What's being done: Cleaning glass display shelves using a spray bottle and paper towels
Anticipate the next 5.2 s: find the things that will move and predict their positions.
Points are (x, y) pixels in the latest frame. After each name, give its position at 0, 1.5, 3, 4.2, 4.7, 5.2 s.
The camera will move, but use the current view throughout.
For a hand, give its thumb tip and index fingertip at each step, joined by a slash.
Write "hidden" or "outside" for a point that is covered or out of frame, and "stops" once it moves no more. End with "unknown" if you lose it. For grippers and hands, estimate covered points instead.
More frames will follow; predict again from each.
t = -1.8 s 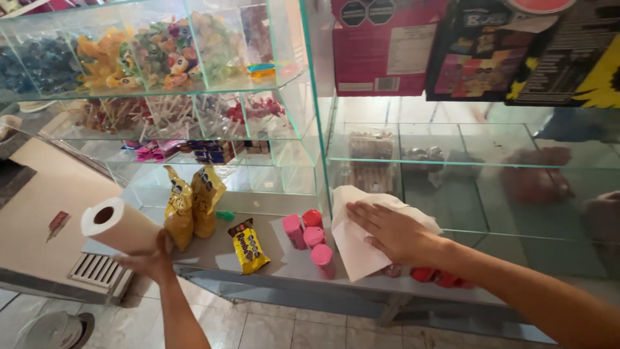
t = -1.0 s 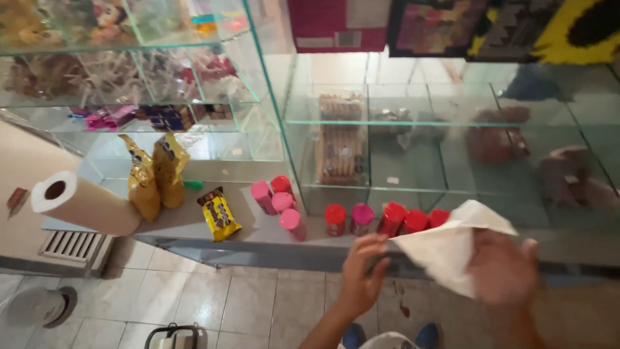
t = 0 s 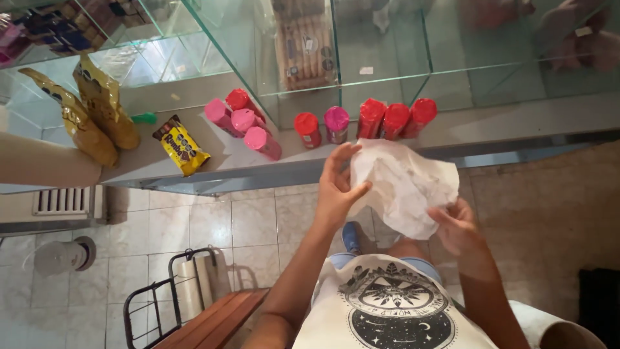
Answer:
white paper towel sheet: (404, 188) (407, 210) outside (357, 36) outside outside
left hand: (371, 183)/(346, 143) (355, 184)/(380, 188) (259, 83)/(241, 58) (258, 80)/(244, 59) (259, 84)/(245, 64) (257, 81)/(244, 65)
right hand: (435, 210)/(429, 189) (465, 226)/(447, 210) outside (342, 82)/(312, 52) outside outside

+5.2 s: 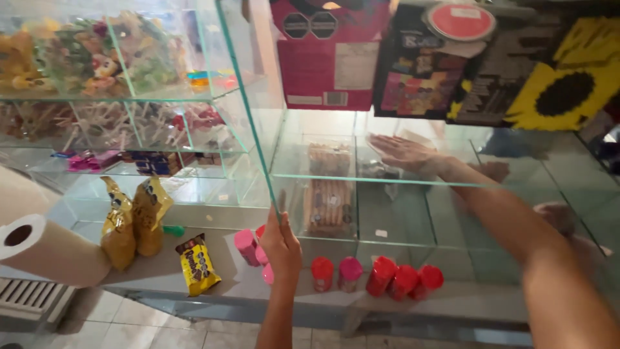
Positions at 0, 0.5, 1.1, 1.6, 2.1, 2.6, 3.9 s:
white paper towel sheet: (399, 149) (415, 197) (454, 244) (378, 167) (371, 152) (428, 155) (470, 157)
right hand: (379, 162)/(368, 142) (393, 217)/(379, 183) (439, 256)/(422, 245) (376, 140)/(376, 121) (346, 165)/(342, 146) (404, 165)/(397, 146) (436, 146)/(448, 140)

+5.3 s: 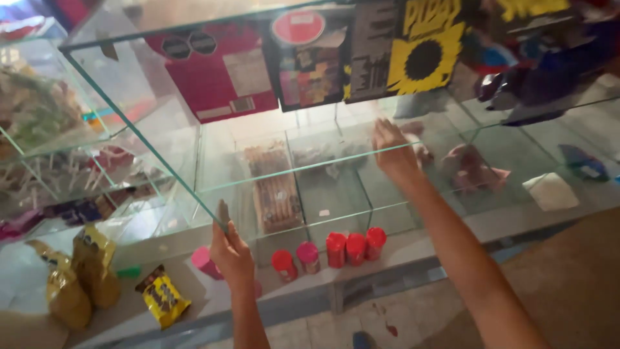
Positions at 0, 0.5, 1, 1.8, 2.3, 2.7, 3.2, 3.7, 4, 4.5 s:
white paper towel sheet: (395, 139) (383, 133) (417, 181) (369, 133) (391, 181) (409, 238) (410, 256) (411, 275) (417, 270) (422, 262)
left hand: (229, 227)/(220, 210) (229, 231)/(222, 217) (226, 231)/(218, 212) (230, 230)/(222, 214) (228, 232)/(225, 224) (229, 233)/(218, 218) (405, 284)/(403, 271) (429, 317)/(417, 305) (422, 300)/(415, 301) (430, 285)/(428, 281)
right hand: (374, 143)/(374, 125) (359, 133)/(356, 119) (386, 188)/(397, 165) (352, 138)/(339, 126) (363, 196)/(354, 172) (418, 209)/(413, 219) (435, 224)/(394, 228) (423, 259)/(415, 256) (432, 250)/(426, 252) (455, 283)/(428, 233)

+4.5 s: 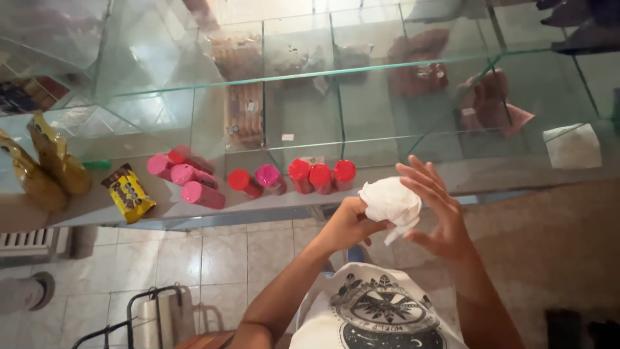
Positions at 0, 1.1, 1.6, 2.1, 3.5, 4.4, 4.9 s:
white paper towel sheet: (391, 204) (389, 211) (400, 153) (293, 38) (214, 126) (222, 12) (197, 90)
left hand: (391, 228)/(391, 224) (383, 217)/(384, 207) (381, 173)/(392, 173) (175, 164)/(166, 155) (170, 118)/(188, 90) (172, 119)/(188, 89) (192, 119)/(200, 93)
right hand: (409, 239)/(402, 178) (395, 222)/(393, 207) (413, 163)/(391, 148) (299, 45)/(305, 10) (216, 134)/(211, 126) (218, 3)/(224, 24) (193, 107)/(193, 84)

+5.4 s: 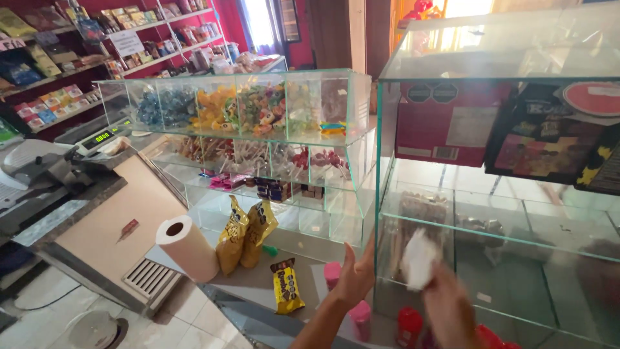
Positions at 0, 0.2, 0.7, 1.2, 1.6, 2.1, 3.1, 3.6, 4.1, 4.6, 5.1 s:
white paper towel sheet: (419, 259) (430, 186) (406, 176) (397, 187) (382, 230) (420, 196) (384, 264) (451, 295) outside (556, 228) (592, 218)
left hand: (346, 243)/(379, 231) (347, 244)/(379, 232) (351, 246)/(382, 232) (349, 242)/(380, 232) (352, 243)/(382, 235) (344, 244)/(370, 233) (353, 244)/(379, 232) (388, 271)/(375, 242) outside (570, 241)/(567, 251) (599, 205)/(595, 203)
right hand: (426, 275)/(425, 259) (433, 181)/(427, 182) (408, 165)/(406, 148) (413, 182)/(397, 171) (365, 241)/(377, 214) (425, 207)/(417, 218) (392, 273)/(383, 250) (488, 302)/(458, 273) outside outside outside

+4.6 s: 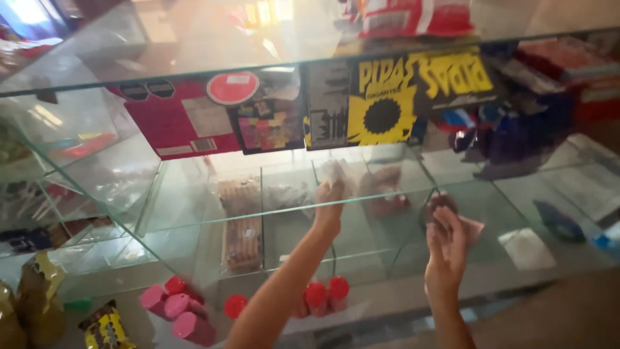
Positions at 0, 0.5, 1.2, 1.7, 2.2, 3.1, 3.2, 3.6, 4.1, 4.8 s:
white paper towel sheet: (331, 174) (365, 155) (382, 185) (403, 219) (350, 166) (382, 176) (386, 180) (402, 205) (353, 150) (375, 149)
left hand: (340, 182)/(343, 190) (364, 145)/(365, 143) (371, 169)/(403, 182) (400, 246)/(403, 228) (346, 168)/(353, 162) (377, 161)/(386, 159) (381, 173)/(385, 166) (411, 224)/(406, 210) (355, 141)/(355, 136) (386, 147)/(376, 123)
right hand: (432, 230)/(443, 211) (434, 190)/(419, 173) (429, 195)/(410, 177) (417, 212)/(427, 194) (447, 200)/(419, 179) (426, 196)/(406, 181) (421, 197)/(408, 181) (429, 198)/(403, 182) (433, 204)/(408, 184) (426, 204)/(405, 185)

